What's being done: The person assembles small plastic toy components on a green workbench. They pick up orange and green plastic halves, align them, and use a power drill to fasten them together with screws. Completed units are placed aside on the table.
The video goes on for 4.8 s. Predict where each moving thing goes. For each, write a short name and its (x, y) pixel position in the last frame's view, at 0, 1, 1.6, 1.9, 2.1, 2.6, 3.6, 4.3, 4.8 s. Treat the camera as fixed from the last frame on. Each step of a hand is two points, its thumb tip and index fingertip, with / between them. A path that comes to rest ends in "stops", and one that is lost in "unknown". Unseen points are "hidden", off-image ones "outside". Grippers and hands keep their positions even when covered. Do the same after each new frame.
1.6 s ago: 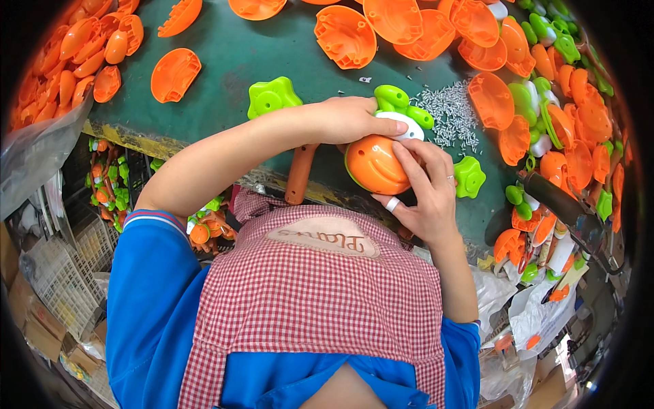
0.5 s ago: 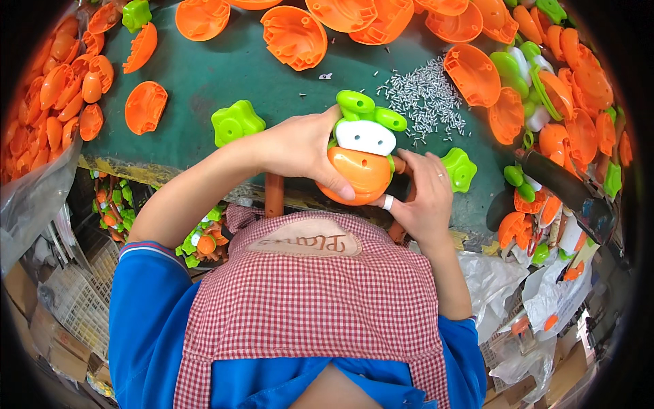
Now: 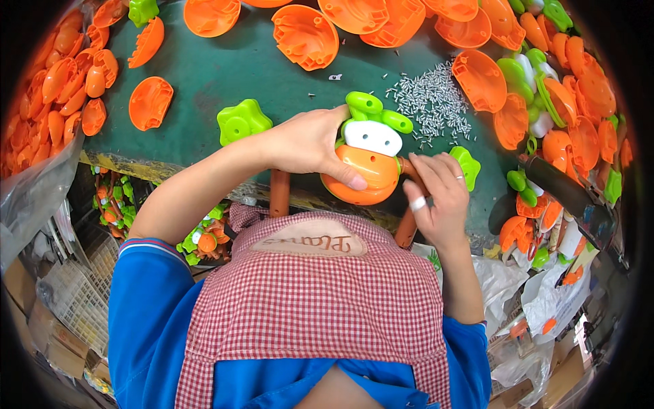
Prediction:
assembled orange-faced toy with brown branch arms and green stars: (364, 168) (368, 165) (377, 181) (377, 181) (377, 181) (379, 168) (375, 165) (370, 170) (370, 170)
black electric screwdriver: (570, 196) (559, 195) (546, 249) (542, 253) (537, 255) (521, 248) (519, 97) (553, 157) (558, 177)
left hand: (362, 192)/(358, 124) (357, 179)/(354, 104) (407, 155)/(410, 148) (401, 158)/(402, 149) (397, 162)/(402, 150) (384, 189)/(352, 104) (377, 168)/(355, 98) (393, 111)/(392, 99) (412, 112)/(413, 103)
right hand: (398, 189)/(413, 158) (550, 180)/(562, 139) (549, 320)/(605, 195) (540, 333)/(608, 188) (537, 337)/(607, 182) (509, 322)/(548, 103) (508, 135)/(499, 26) (547, 203)/(543, 76) (556, 240)/(571, 100)

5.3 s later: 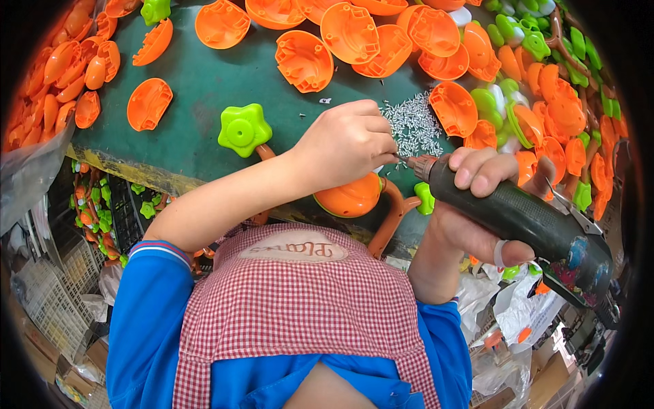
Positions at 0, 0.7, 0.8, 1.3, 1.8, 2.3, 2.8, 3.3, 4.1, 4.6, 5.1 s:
assembled orange-faced toy with brown branch arms and green stars: (350, 189) (360, 190) (362, 190) (361, 191) (360, 200) (360, 200) (357, 183) (360, 181) (357, 181) stops
black electric screwdriver: (516, 219) (475, 253) (475, 247) (496, 218) (508, 249) (495, 278) (471, 307) (428, 315) (501, 236) (512, 156) (509, 161)
left hand: (382, 161)/(386, 149) (360, 208)/(378, 177) (362, 208)/(378, 177) (362, 212)/(376, 177) (376, 192)/(381, 183) (372, 195)/(370, 192) (340, 208)/(370, 180) (343, 209)/(373, 181) (347, 212)/(371, 169) (369, 121)/(371, 114) (377, 121)/(378, 113)
right hand: (523, 291)/(555, 155) (442, 295)/(464, 192) (436, 289)/(449, 195) (476, 250)/(495, 150) (516, 317)/(554, 198) (491, 347)/(549, 223) (455, 364)/(517, 227) (373, 335)/(383, 229) (496, 296)/(489, 128) (523, 216)/(520, 77) (520, 223)/(525, 89)

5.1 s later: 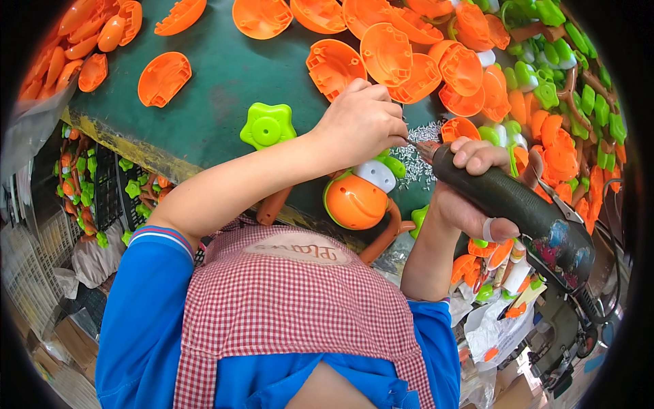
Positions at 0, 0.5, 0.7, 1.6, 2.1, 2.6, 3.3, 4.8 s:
assembled orange-faced toy with brown branch arms and green stars: (359, 196) (359, 196) (359, 196) (364, 194) (356, 200) (305, 188) hidden hidden
black electric screwdriver: (511, 204) (507, 245) (504, 244) (480, 263) (442, 216) (547, 299) (508, 256) (515, 239)
left hand: (393, 142)/(395, 134) (383, 165)/(389, 148) (379, 169)/(389, 154) (353, 223)/(350, 156) (357, 223)/(340, 176) (301, 162)/(288, 110) (215, 43)/(211, 30) unknown
right hand: (512, 256)/(537, 148) (507, 312)/(554, 191) (499, 319)/(548, 185) (455, 332)/(494, 161) (393, 265)/(383, 161) (540, 347)/(587, 267) (500, 247)/(511, 237) (569, 114)/(574, 112)

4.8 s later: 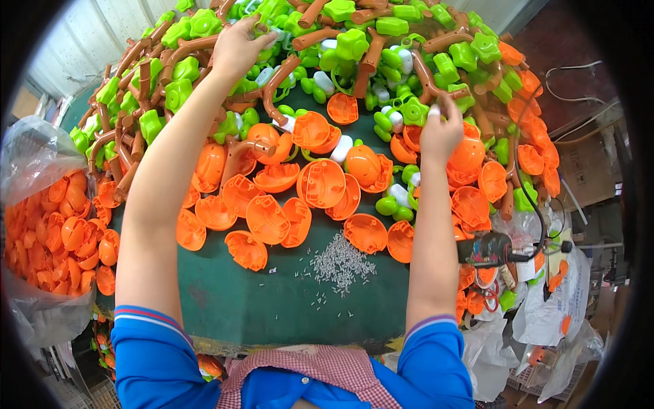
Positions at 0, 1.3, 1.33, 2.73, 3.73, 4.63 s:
green ring with white eyes and green ears: hidden (284, 302) (286, 302) (308, 299) stops
brown branch arm with green star: (427, 82) (354, 314) stops
left hand: (270, 43)/(262, 37) (284, 341)/(281, 332) (283, 341)/(281, 333) (182, 241)/(184, 239) (258, 312)/(252, 293) (208, 297)/(195, 281)
right hand: (437, 107)/(441, 99) (345, 311)/(334, 296) (344, 311)/(335, 297) (324, 328)/(318, 326) (320, 328)/(315, 324) (319, 333)/(314, 324)

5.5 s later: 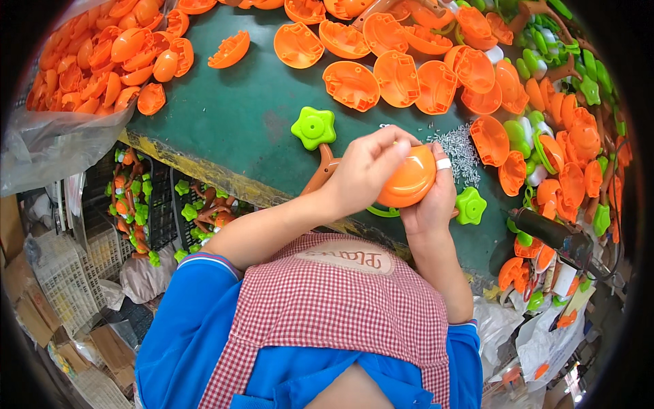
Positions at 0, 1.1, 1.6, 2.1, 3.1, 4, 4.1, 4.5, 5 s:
green ring with white eyes and green ears: (385, 208) (397, 182) (395, 187) (399, 180) (397, 186) (397, 181) (397, 181) (403, 181) (402, 184)
brown branch arm with green star: (452, 213) (452, 213) (452, 213) (452, 213) (441, 219) (431, 233) (431, 233) (435, 229) (440, 224)
brown branch arm with green star: (326, 167) (326, 167) (326, 167) (326, 167) (326, 167) (326, 167) (326, 167) (326, 167) (331, 187)
orange plastic half shell: (407, 176) (462, 205) (428, 218) (388, 199) (392, 201) (385, 203) (385, 203) hidden hidden
orange half shell with screw holes: (436, 87) (436, 87) (436, 87) (436, 87) (436, 87) (418, 197) (418, 199) (392, 205) (395, 204)
left hand: (408, 145)/(416, 150) (388, 186)/(407, 141) (406, 185)/(392, 164) (413, 162)/(400, 172) (408, 182)/(390, 174) (410, 174)/(389, 173) (413, 174)/(391, 173) (415, 176)/(390, 173) (395, 212)/(398, 176)
right hand: (441, 148)/(424, 149) (463, 209)/(471, 188) (423, 227)/(442, 206) (400, 212)/(395, 194) (430, 213)/(435, 198) (402, 218)/(431, 174) (400, 224)/(427, 180) (388, 231)/(407, 189) (550, 264)/(564, 268)

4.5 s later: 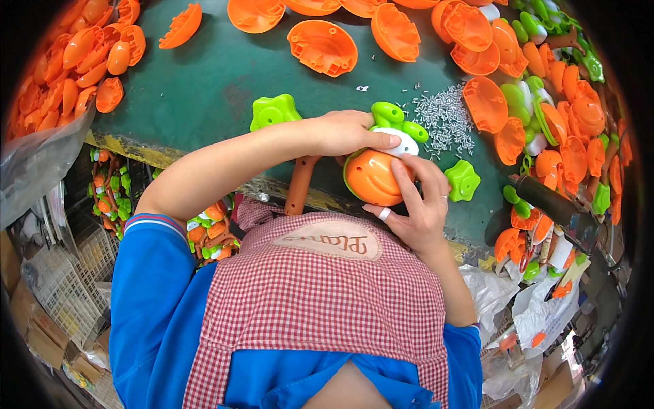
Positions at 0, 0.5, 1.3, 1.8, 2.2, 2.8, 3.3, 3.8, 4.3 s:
black electric screwdriver: (558, 209) (558, 209) (535, 204) (548, 232) (547, 230) (529, 200) (520, 178) (548, 158) (557, 199)
green ring with white eyes and green ears: (388, 148) (387, 152) (396, 154) (398, 154) (399, 154) stops
brown branch arm with green star: (305, 166) (306, 164) (309, 173) (305, 162) (305, 162) (308, 155) (309, 150) (302, 178) (302, 178)
orange half shell with screw holes: (376, 178) (379, 176) (388, 177) (389, 184) (389, 184) (391, 181) (392, 181) (385, 178) (385, 178)
left hand: (401, 144)/(373, 140) (379, 187)/(382, 144) (380, 174)/(398, 102) (430, 155)/(436, 145) (424, 163)/(439, 140) (401, 191)/(376, 108) (397, 192)/(379, 109) (409, 119)/(409, 106) (418, 131)/(427, 123)
right hand: (374, 205)/(393, 160) (550, 245)/(564, 250) (518, 193)/(536, 144) (541, 264)/(580, 184) (547, 269)/(582, 184) (478, 202)/(495, 100) (482, 226)/(475, 79) (539, 176)/(551, 94) (553, 236)/(573, 133)

